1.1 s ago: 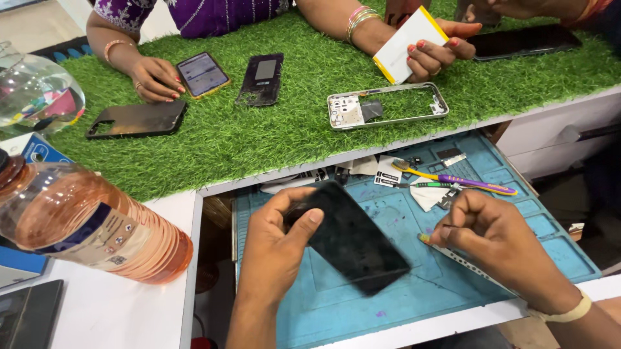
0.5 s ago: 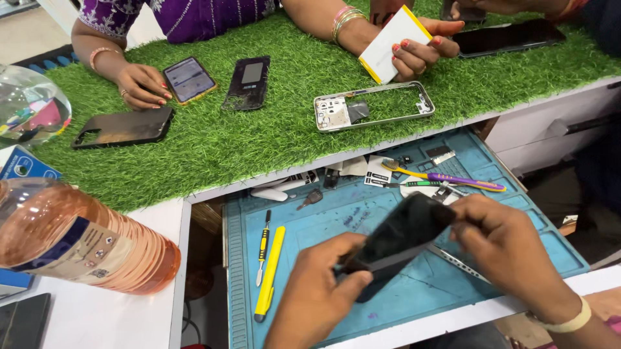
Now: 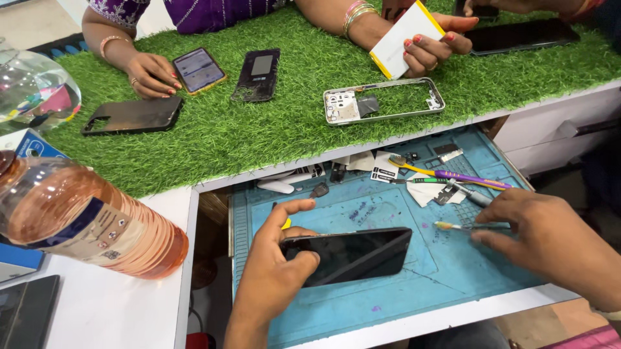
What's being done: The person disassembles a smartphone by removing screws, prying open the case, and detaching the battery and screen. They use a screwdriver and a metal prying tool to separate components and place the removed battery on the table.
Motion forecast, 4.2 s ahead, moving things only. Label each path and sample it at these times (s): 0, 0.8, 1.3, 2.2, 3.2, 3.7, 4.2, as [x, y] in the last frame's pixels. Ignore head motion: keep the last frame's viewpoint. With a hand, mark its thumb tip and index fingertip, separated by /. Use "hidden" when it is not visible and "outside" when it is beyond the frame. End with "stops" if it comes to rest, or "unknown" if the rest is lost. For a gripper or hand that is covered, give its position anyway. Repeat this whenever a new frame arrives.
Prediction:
black smartphone: [347, 256] [362, 249] [376, 248] [404, 256] [405, 261] [409, 273] [412, 272]
small thin metal prying blade: hidden [447, 261] [413, 223] [395, 202] [386, 201] [389, 205] [393, 209]
left hand: [314, 258]/[312, 208] [333, 215]/[325, 215] [341, 218]/[337, 195] [389, 227]/[381, 192] [385, 229]/[373, 201] [383, 236]/[376, 210] [389, 241]/[383, 212]
right hand: [483, 235]/[481, 220] [442, 268]/[439, 258] [420, 232]/[421, 222] [402, 209]/[415, 199] [392, 210]/[398, 201] [392, 230]/[399, 222] [400, 220]/[403, 214]

